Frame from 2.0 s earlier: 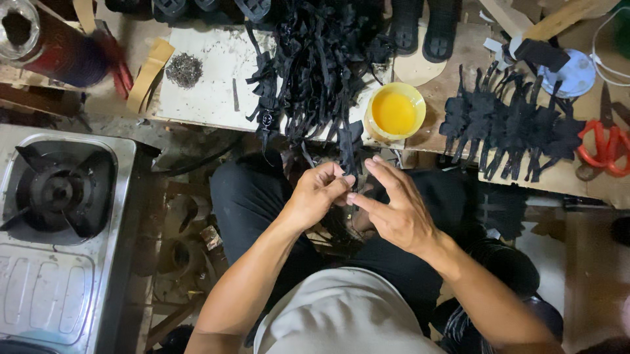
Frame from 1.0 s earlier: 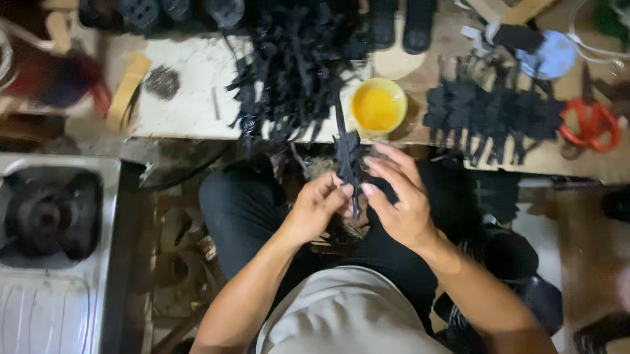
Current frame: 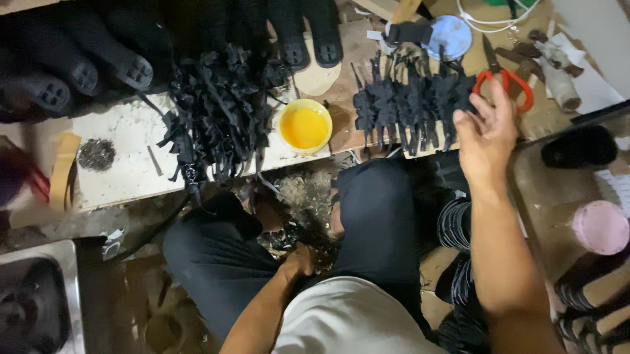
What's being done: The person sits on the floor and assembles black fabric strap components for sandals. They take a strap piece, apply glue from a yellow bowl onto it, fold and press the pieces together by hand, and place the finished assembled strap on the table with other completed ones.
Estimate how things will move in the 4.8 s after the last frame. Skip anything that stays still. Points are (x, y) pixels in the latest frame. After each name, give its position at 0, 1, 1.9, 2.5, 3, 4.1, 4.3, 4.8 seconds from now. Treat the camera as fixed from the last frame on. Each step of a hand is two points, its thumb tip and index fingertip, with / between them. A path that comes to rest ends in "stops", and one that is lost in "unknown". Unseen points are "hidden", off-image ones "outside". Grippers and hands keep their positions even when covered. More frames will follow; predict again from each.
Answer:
black fabric sandal strap: (191, 165) (192, 156) (184, 151) hidden hidden (320, 229) (321, 235) (309, 236)
left hand: (323, 268)/(324, 259) (198, 146)/(186, 141) (174, 134)/(169, 133) (287, 206)/(277, 207) (309, 218)/(300, 217) (320, 224)/(327, 213) (318, 223)/(315, 218) (309, 210)/(310, 203)
right hand: (461, 117)/(497, 85) (409, 156)/(413, 133) (374, 173)/(372, 150) (307, 210)/(303, 176) (310, 212)/(307, 182) (319, 196)/(308, 167) (320, 194)/(309, 165) (316, 177)/(309, 156)

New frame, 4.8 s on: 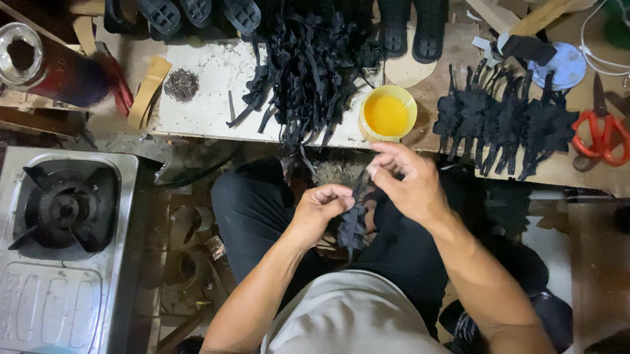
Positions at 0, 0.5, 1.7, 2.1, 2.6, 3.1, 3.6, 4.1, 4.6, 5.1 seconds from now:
black fabric sandal strap: (351, 225) (337, 217) (340, 236) (336, 252) (350, 212) (357, 189) (324, 167) (315, 161) (317, 158) (333, 151)
left hand: (350, 202)/(353, 195) (337, 194)/(343, 181) (343, 202)/(358, 181) (339, 224)/(359, 195) (336, 188)/(335, 163) (361, 223)/(368, 219) (342, 190)/(346, 188) (329, 183)/(337, 186) (331, 181)/(338, 188) (342, 179)/(347, 186)
right hand: (374, 171)/(373, 148) (376, 148)/(385, 120) (370, 190)/(353, 183) (379, 186)/(359, 179) (356, 202)/(369, 158) (363, 186)/(377, 149) (355, 208)/(363, 174) (369, 192)/(371, 169) (381, 145)/(395, 127) (365, 207)/(348, 198)

